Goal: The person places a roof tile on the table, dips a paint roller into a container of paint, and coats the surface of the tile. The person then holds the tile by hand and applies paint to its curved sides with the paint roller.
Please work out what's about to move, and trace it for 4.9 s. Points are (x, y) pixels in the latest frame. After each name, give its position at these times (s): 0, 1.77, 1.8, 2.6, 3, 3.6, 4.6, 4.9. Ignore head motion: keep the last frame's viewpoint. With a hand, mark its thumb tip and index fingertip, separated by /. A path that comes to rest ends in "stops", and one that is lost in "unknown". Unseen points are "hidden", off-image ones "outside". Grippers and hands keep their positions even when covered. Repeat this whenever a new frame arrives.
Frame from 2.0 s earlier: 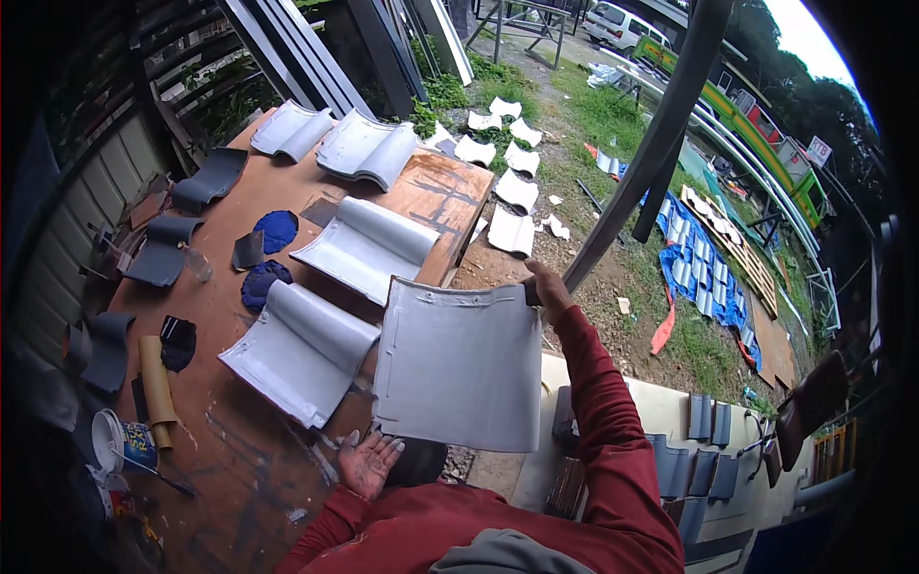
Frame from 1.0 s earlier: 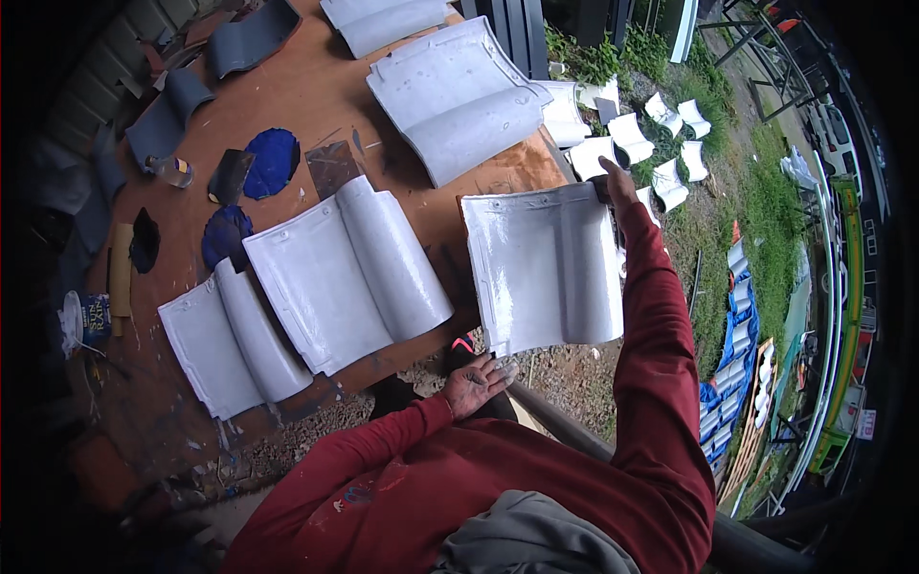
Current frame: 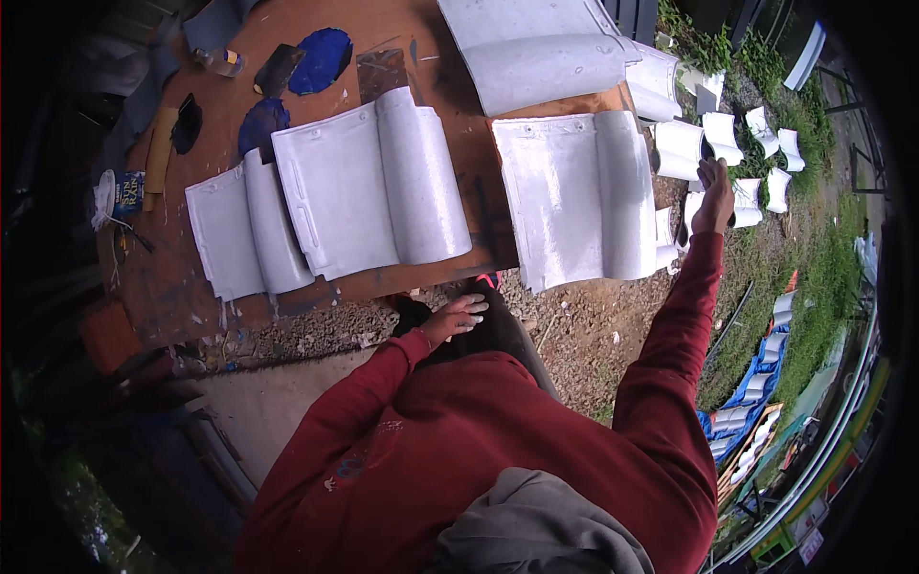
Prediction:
terracotta roof tile: hidden (90, 354) (90, 354) (97, 343) (86, 347) (116, 311) (145, 291) (145, 290)
small paint roller with black handle: (126, 230) (126, 230) (126, 230) (126, 230) (126, 230) (126, 230) (130, 220) (101, 230)
left hand: (472, 318)/(480, 296) (170, 394)/(162, 391) (161, 390)/(155, 389) (99, 339)/(100, 341) (84, 354)/(85, 360) (125, 317)/(124, 316) (153, 273)/(144, 258) (148, 318)/(145, 307)
right hand: (719, 164)/(709, 159) (146, 347)/(145, 341) (146, 348)/(144, 342) (109, 346)/(116, 321) (113, 354)/(114, 323) (148, 317)/(142, 290) (157, 231)/(158, 217) (128, 231)/(126, 219)

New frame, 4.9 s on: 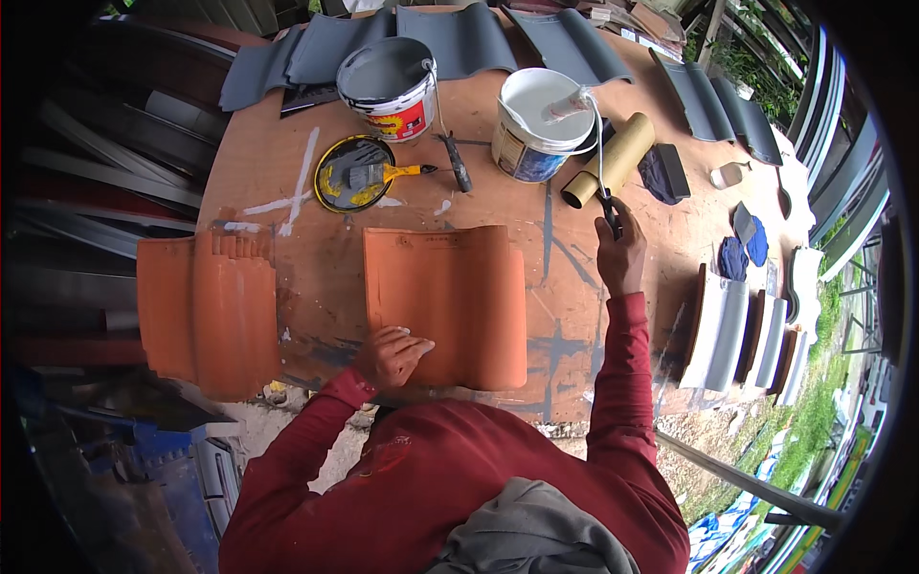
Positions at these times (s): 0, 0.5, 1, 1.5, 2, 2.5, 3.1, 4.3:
small paint roller with black handle: (600, 169) (554, 96) (544, 83) (541, 103) (589, 137) (596, 217) (444, 326) (439, 380)
left hand: (416, 355)/(424, 334) (388, 333)/(379, 344) (350, 324)/(341, 313) (350, 321)/(340, 307) (308, 373)/(290, 373) (298, 372)/(291, 382) (296, 372)/(301, 380) (306, 366)/(294, 377)
right hand: (603, 220)/(609, 200) (589, 81)/(581, 78) (563, 65)/(564, 65) (573, 85)/(578, 91) (624, 177)/(619, 153) (619, 256)/(609, 247) (499, 330)/(490, 322) (502, 368)/(489, 358)

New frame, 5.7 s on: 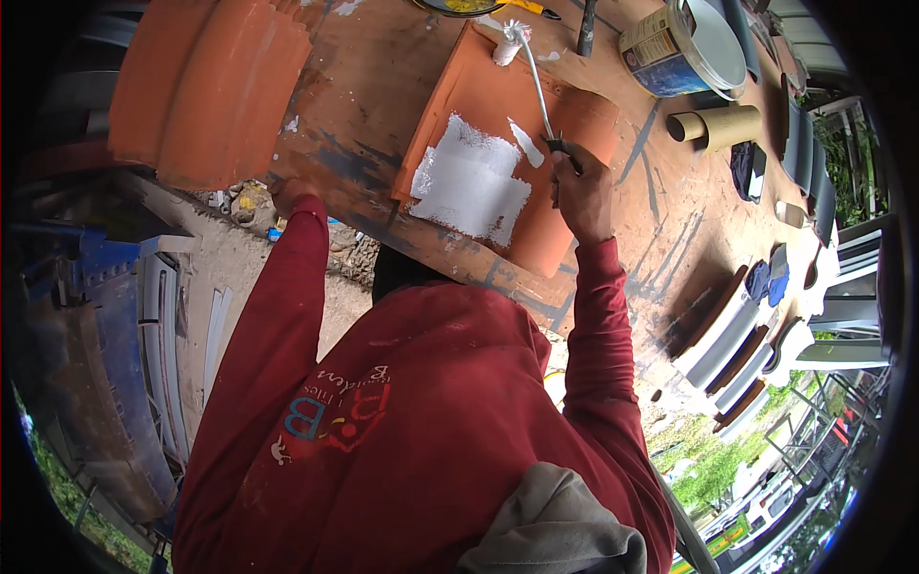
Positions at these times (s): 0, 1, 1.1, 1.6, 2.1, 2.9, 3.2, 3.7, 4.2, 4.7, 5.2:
small paint roller with black handle: (541, 103) (526, 112) (558, 127) (542, 105) (583, 132) (525, 96) (523, 87) (521, 96) (614, 132) (522, 64) (596, 147)
left hand: (293, 177)/(276, 190) (273, 187)/(284, 195) (271, 188)/(283, 195) (278, 188)/(277, 201) (271, 191)/(281, 199) (287, 184)/(275, 198) (283, 183)/(280, 197) stops
right hand: (558, 158)/(554, 150) (593, 125)/(590, 115) (617, 138)/(616, 131) (606, 121)/(604, 119) (644, 142)/(643, 138) (590, 105)/(588, 98) (591, 101)/(587, 94) (588, 110)/(585, 100) (666, 151)/(664, 144) (587, 89)/(584, 77) (587, 204)/(592, 180)

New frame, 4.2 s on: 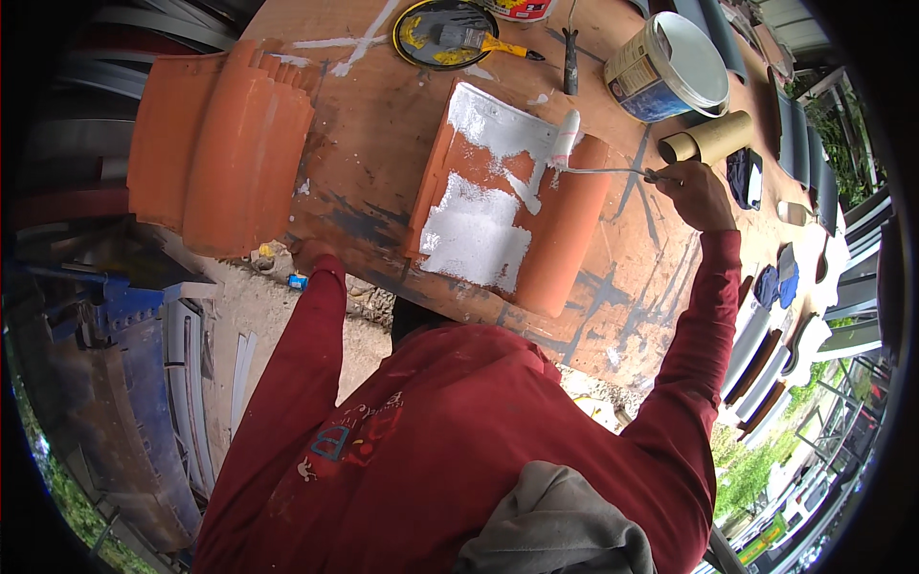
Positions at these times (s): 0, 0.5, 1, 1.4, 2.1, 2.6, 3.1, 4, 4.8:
small paint roller with black handle: (609, 171) (515, 115) (590, 191) (574, 235) (569, 259) (552, 302) (557, 303) (501, 271) (498, 275)
left hand: (295, 239)/(308, 248) (299, 237)/(304, 247) (298, 235)/(302, 244) (311, 229)/(294, 242) (311, 224)/(299, 236) (311, 220)/(293, 233) (315, 214)/(295, 232) (294, 232)/(303, 237) (286, 232)/(297, 237)
right hand: (659, 184)/(657, 177) (578, 134)/(575, 121) (586, 248)/(590, 223) (559, 291)/(564, 271) (553, 316)/(560, 293) (544, 358)/(550, 334) (580, 363)/(578, 342) (543, 314)/(537, 301) (524, 321)/(519, 305)

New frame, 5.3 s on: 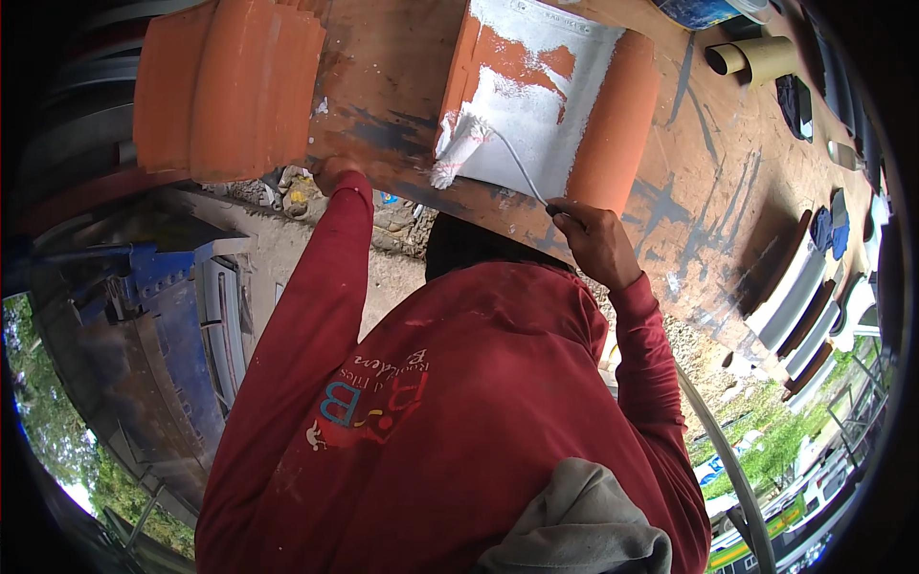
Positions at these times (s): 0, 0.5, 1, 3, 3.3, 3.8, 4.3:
small paint roller with black handle: (518, 165) (508, 139) (632, 144) (528, 83) (541, 85) (529, 60) (524, 61)
right hand: (555, 213)/(547, 203) (563, 179)/(557, 170) (676, 170)/(672, 168) (593, 120)/(583, 117) (593, 114)/(585, 110) (588, 86)/(581, 80) (590, 90)/(582, 84)

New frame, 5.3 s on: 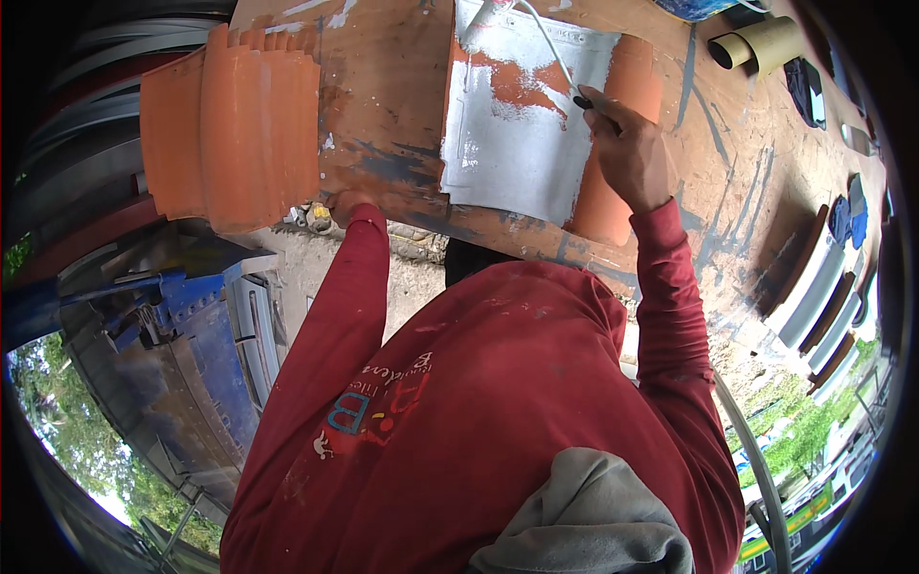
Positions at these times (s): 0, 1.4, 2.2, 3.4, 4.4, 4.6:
small paint roller with black handle: (554, 53) (480, 66) (487, 156) (539, 135) (613, 122) (552, 105)
right hand: (592, 117)/(585, 98) (496, 143)/(505, 96) (534, 220)/(523, 182) (619, 143)/(599, 128) (680, 126)/(661, 106) (634, 102)/(613, 85)

